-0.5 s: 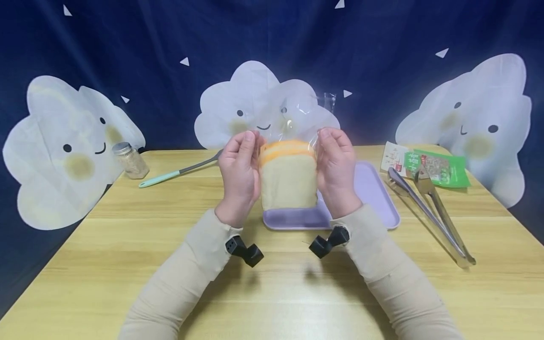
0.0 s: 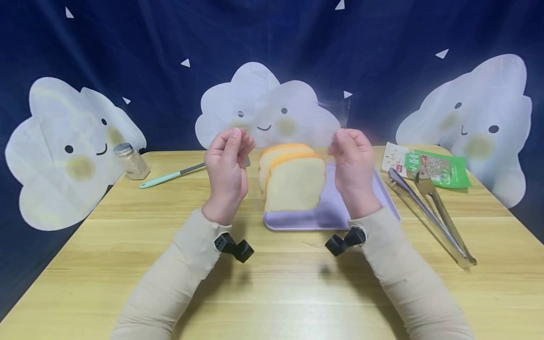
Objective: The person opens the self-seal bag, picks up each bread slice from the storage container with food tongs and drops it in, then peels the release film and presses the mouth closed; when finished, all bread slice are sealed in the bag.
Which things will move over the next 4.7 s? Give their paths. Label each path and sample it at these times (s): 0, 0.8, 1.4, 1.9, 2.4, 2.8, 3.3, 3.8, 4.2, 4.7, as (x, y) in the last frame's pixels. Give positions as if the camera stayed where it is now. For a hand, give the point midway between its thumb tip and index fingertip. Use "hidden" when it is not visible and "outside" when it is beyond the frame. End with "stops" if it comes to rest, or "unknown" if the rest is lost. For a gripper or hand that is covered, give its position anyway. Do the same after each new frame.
clear self-seal bag with bread slices: (292, 165) (294, 171) (296, 177) (298, 181) (303, 184) (304, 190) stops
left hand: (238, 129) (242, 130) (241, 138) (242, 141) (244, 149) (241, 155) (242, 162) (238, 164) (242, 162) (246, 157)
right hand: (339, 133) (345, 133) (347, 133) (352, 132) (359, 135) (362, 141) (366, 143) (361, 153) (361, 163) (362, 158)

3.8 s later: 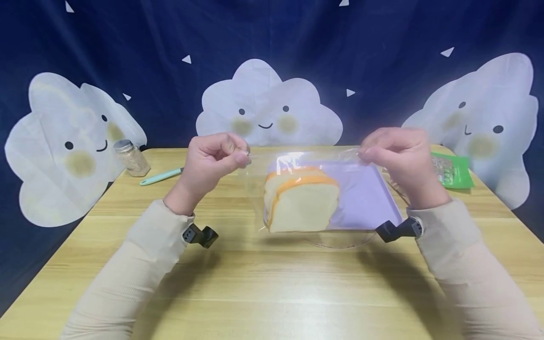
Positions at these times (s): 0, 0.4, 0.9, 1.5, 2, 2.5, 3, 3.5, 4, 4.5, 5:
clear self-seal bag with bread slices: (303, 193) (303, 194) (305, 192) (297, 191) (296, 194) (285, 191) (287, 190) (259, 178) (220, 200) (227, 200) (230, 205)
left hand: (239, 163) (243, 161) (248, 156) (276, 150) (279, 153) (271, 149) (250, 148) (204, 141) (176, 155) (200, 161) (204, 172)
right hand: (365, 153) (364, 163) (365, 158) (333, 152) (288, 167) (318, 176) (337, 170) (302, 153) (255, 169) (261, 170) (264, 173)

